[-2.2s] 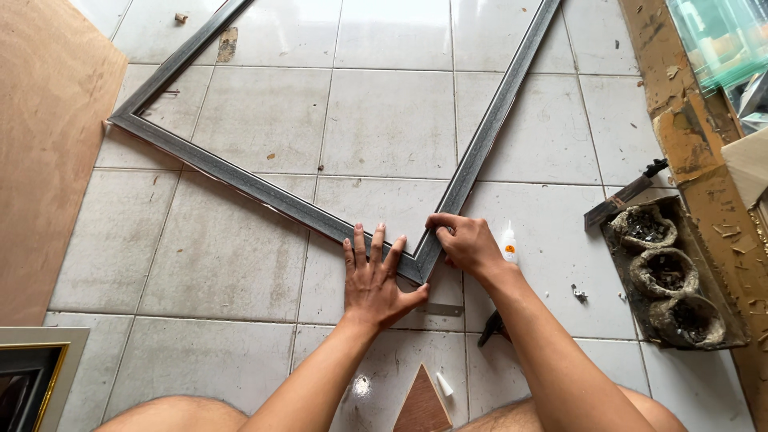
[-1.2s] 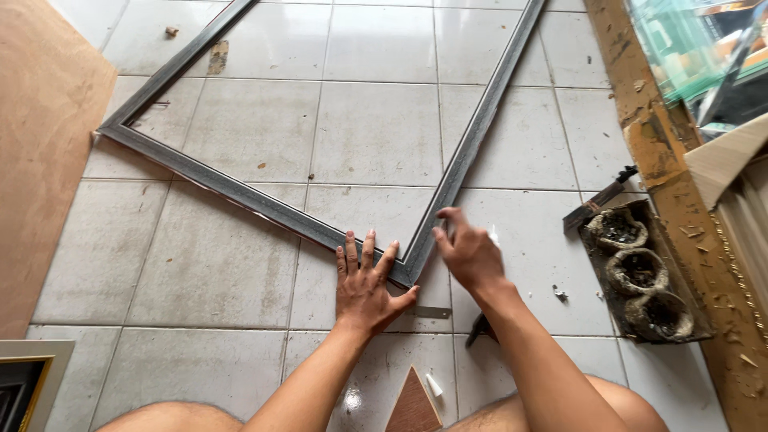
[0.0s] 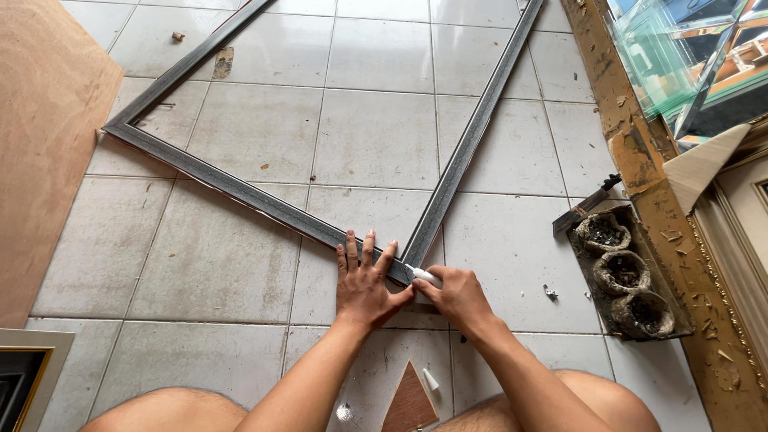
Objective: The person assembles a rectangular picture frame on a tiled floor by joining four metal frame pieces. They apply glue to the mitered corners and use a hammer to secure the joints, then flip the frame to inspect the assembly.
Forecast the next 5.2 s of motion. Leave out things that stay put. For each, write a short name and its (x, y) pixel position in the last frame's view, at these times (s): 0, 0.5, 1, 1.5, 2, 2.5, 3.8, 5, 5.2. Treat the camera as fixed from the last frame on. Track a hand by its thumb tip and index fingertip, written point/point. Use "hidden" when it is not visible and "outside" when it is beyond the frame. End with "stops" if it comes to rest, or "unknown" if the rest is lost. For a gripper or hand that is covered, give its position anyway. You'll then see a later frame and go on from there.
small white glue bottle: (425, 276) (422, 274) (421, 273) (421, 272) (424, 279) (425, 283) (487, 243) stops
left hand: (418, 296)/(395, 250) (418, 292)/(395, 250) (418, 292)/(395, 250) (419, 293)/(395, 250) (419, 294)/(396, 249) (419, 296)/(397, 249) (417, 296)/(396, 250) (398, 283)/(395, 260) (400, 286)/(396, 261)
right hand: (420, 286)/(425, 285) (415, 286)/(421, 282) (415, 284)/(421, 287) (416, 283)/(421, 287) (418, 290)/(424, 292) (419, 293)/(426, 297) (479, 250)/(484, 241) (415, 256)/(407, 252) (414, 256)/(406, 253)

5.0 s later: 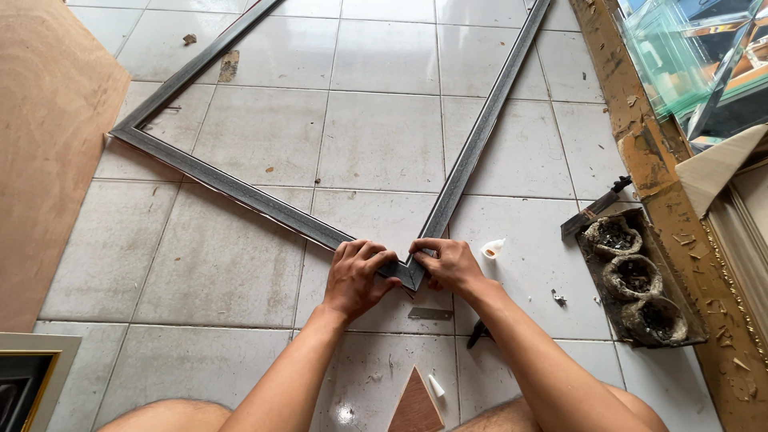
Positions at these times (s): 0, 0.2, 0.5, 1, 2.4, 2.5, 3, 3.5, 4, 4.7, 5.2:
left hand: (401, 288)/(398, 264) (402, 291)/(398, 266) (402, 284)/(399, 259) (403, 283)/(400, 258) (398, 307)/(395, 270) (393, 307)/(395, 270) (375, 364)/(368, 335) (389, 350)/(386, 309) (392, 325)/(391, 281) (388, 303)/(394, 268) (389, 303)/(393, 268)
right hand: (417, 261)/(409, 256) (417, 261)/(408, 257) (416, 256)/(407, 252) (415, 258)/(404, 253) (433, 270)/(433, 260) (428, 279)/(427, 265) (422, 318)/(415, 296) (424, 318)/(417, 308) (429, 293)/(423, 285) (414, 291)/(423, 279) (416, 300)/(422, 283)

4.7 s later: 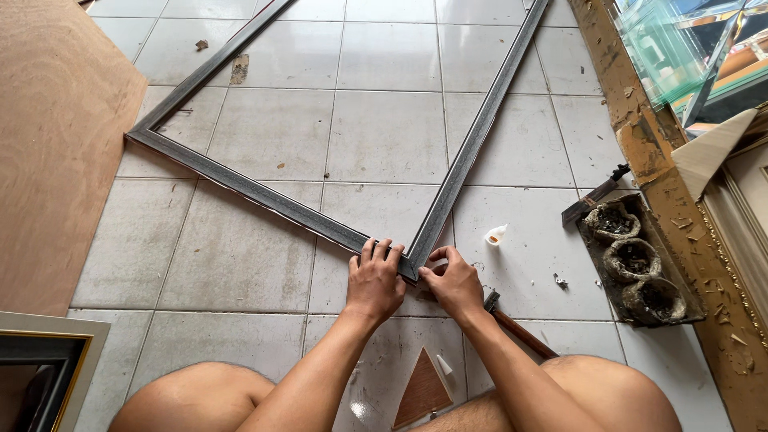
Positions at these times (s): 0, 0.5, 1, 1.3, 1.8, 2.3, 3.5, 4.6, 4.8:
left hand: (399, 288)/(404, 254) (400, 288)/(403, 255) (402, 288)/(406, 255) (401, 288)/(405, 255) (402, 300)/(415, 270) (396, 316)/(410, 277) (490, 335)/(506, 306) (399, 316)/(399, 270) (400, 318)/(396, 266)
right hand: (424, 276)/(432, 265) (425, 284)/(431, 268) (426, 284)/(433, 267) (428, 285)/(431, 270) (439, 275)/(436, 266) (431, 279)/(428, 275) (574, 286)/(573, 277) (420, 260)/(415, 253) (419, 251)/(414, 245)

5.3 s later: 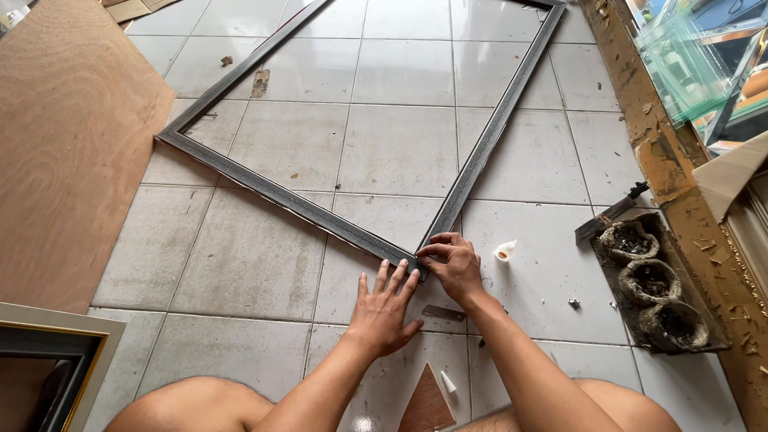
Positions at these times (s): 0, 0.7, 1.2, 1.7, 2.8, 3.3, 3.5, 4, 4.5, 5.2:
hammer with brown wooden handle: (482, 341) (482, 341) (448, 288) (429, 276) (427, 274) (435, 260) (433, 269) (466, 324) stops
left hand: (422, 330)/(418, 280) (422, 327)/(418, 282) (429, 323)/(421, 281) (427, 319)/(423, 281) (424, 320)/(424, 281) (425, 321)/(424, 282) (424, 320)/(424, 282) (448, 335)/(461, 305) (445, 341)/(465, 305) (416, 316)/(413, 273)
right hand: (418, 261)/(416, 256) (480, 306)/(480, 296) (459, 286)/(451, 258) (444, 284)/(434, 251) (439, 284)/(435, 257) (445, 283)/(441, 248) (447, 286)/(441, 258) (516, 327)/(512, 316) (568, 309)/(566, 292) (518, 302)/(518, 293)

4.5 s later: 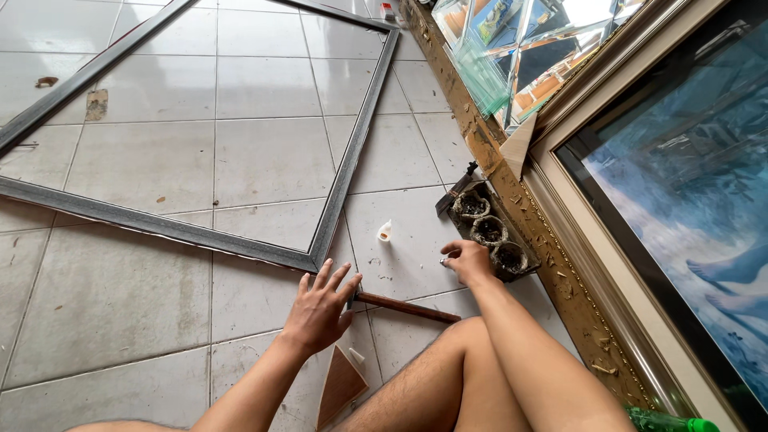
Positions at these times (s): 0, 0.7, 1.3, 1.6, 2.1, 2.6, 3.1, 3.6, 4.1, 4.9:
hammer with brown wooden handle: (400, 306) (400, 306) (400, 306) (400, 306) (400, 306) (400, 306) (400, 306) (371, 294) (334, 253) (331, 261)
left hand: (350, 321)/(361, 284) (320, 307)/(310, 268) (322, 308)/(313, 270) (322, 308)/(314, 269) (322, 308)/(313, 270) (322, 309)/(312, 270) (321, 309)/(312, 270) (324, 315)/(323, 277) stops
right hand: (442, 268)/(438, 255) (404, 270)/(403, 263) (326, 257)/(320, 252) (324, 251)/(319, 247) (314, 257)/(312, 254) (314, 264)/(310, 259) (314, 264)/(308, 258) (376, 312)/(378, 300) (342, 269)/(332, 243) (335, 271)/(330, 256)

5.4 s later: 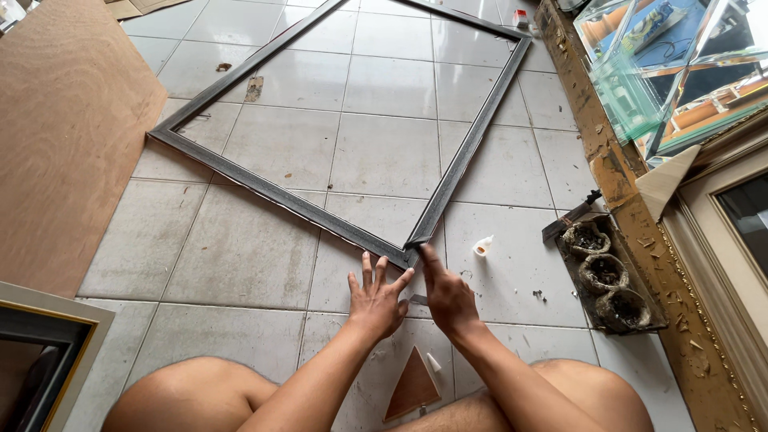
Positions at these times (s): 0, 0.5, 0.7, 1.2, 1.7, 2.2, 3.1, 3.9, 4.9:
hammer with brown wooden handle: (426, 258) (420, 270) (446, 278) (464, 330) stops
left hand: (406, 312)/(410, 280) (406, 312)/(411, 281) (407, 317)/(412, 281) (425, 290)/(414, 279) (414, 287)/(410, 259) (406, 308)/(398, 270) (388, 271)/(361, 256) (387, 264)/(368, 258) (395, 263)/(369, 245)
right hand: (430, 272)/(424, 250) (421, 282)/(418, 265) (435, 283)/(443, 289) (537, 294)/(529, 282) (540, 312)/(547, 306) (448, 277)/(449, 272) (424, 257)/(420, 242) (383, 232)/(385, 220) (444, 272)/(440, 264)

